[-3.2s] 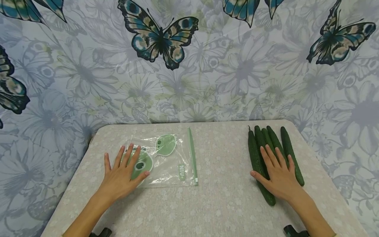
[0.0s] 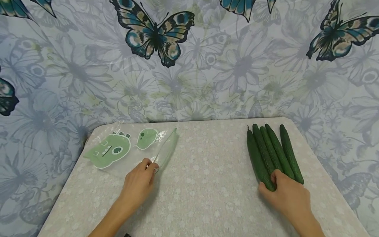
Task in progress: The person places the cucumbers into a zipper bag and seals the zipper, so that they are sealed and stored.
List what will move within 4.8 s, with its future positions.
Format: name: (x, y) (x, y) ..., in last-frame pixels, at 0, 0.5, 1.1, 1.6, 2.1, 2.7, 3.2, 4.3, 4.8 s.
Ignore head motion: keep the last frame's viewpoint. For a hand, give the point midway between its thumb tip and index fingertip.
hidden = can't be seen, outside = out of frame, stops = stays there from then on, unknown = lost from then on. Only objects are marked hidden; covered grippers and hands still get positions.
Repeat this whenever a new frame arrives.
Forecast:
clear zipper bag with green dinosaur print: (131, 149) (127, 146) (127, 145) (129, 146) (130, 146) (130, 146) (132, 146) (138, 148) (140, 148)
green cucumber with thin stem: (258, 163) (260, 161) (263, 158) (260, 159) (247, 162) (229, 163) (215, 163) (192, 162) (181, 161)
left hand: (151, 170) (142, 162) (143, 160) (142, 158) (144, 157) (146, 157) (148, 158) (154, 160) (157, 160)
right hand: (261, 185) (263, 174) (267, 167) (265, 168) (255, 170) (240, 169) (226, 170) (201, 166) (191, 165)

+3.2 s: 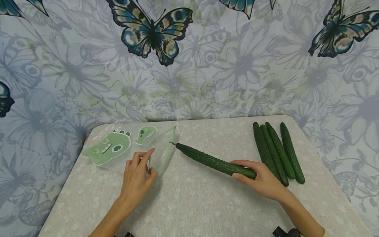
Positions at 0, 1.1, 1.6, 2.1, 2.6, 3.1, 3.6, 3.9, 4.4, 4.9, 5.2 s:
clear zipper bag with green dinosaur print: (131, 147) (137, 149) (139, 149) (140, 149) (144, 148) (147, 148) (147, 149) (147, 148) (147, 148) (144, 150) (148, 150)
green cucumber with thin stem: (215, 163) (192, 163) (181, 162) (172, 154) (169, 149) (167, 145) (167, 144) (171, 145) (172, 142) (165, 139) (164, 139)
left hand: (148, 159) (153, 161) (156, 161) (157, 161) (160, 163) (164, 165) (164, 165) (163, 164) (166, 166) (168, 166) (171, 168)
right hand: (227, 169) (202, 167) (191, 166) (182, 159) (179, 154) (178, 150) (182, 150) (186, 151) (185, 144) (178, 144) (177, 145)

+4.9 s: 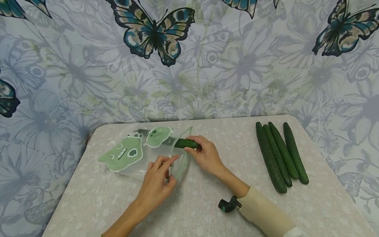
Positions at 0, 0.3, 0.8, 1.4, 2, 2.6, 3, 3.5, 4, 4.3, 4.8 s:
clear zipper bag with green dinosaur print: (147, 151) (151, 151) (154, 152) stops
long green cucumber: (269, 157) (269, 157) (269, 157) (269, 157) (269, 157) (269, 157) (269, 157) (269, 157) (268, 157) (271, 155) (277, 151)
left hand: (170, 167) (173, 168) (177, 171) (178, 171) (178, 171) (178, 169) (179, 168) (178, 167) (176, 165) stops
right hand: (181, 144) (180, 145) (184, 149) (186, 151) (189, 148) (206, 152) (240, 157) (269, 172) (269, 177) (278, 169) (288, 165)

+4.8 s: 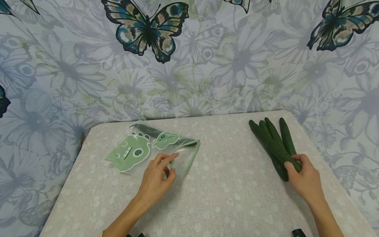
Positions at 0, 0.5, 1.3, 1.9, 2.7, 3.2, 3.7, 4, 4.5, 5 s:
long green cucumber: (274, 147) (265, 152) (246, 160) (228, 160) (208, 154) (199, 152) (190, 151) (185, 150) (178, 148) (173, 146)
right hand: (284, 160) (278, 163) (264, 168) (248, 167) (229, 159) (220, 155) (212, 154) (207, 153) (200, 151) (193, 150)

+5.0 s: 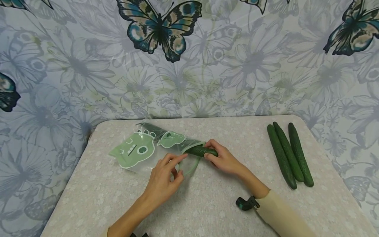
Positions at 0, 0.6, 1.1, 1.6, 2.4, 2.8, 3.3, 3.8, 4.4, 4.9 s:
long green cucumber: (181, 147) (177, 146) (180, 147) (177, 146) (169, 144) (166, 142) (163, 139) stops
right hand: (199, 152) (193, 151) (198, 154) (197, 153) (191, 154) (188, 151) (187, 150) (191, 152) (224, 154) (258, 164)

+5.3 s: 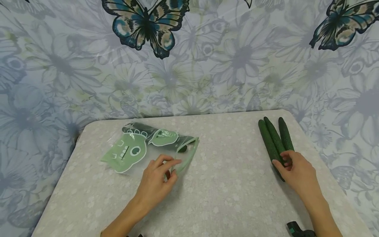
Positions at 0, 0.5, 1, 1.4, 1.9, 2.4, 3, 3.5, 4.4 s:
slender green cucumber: (272, 149) (271, 148) (272, 148) (278, 141) (278, 139) (274, 140) (259, 143) (244, 150) (223, 158)
right hand: (271, 159) (271, 161) (272, 160) (284, 151) (286, 149) (282, 149) (271, 152) (259, 157) (235, 160)

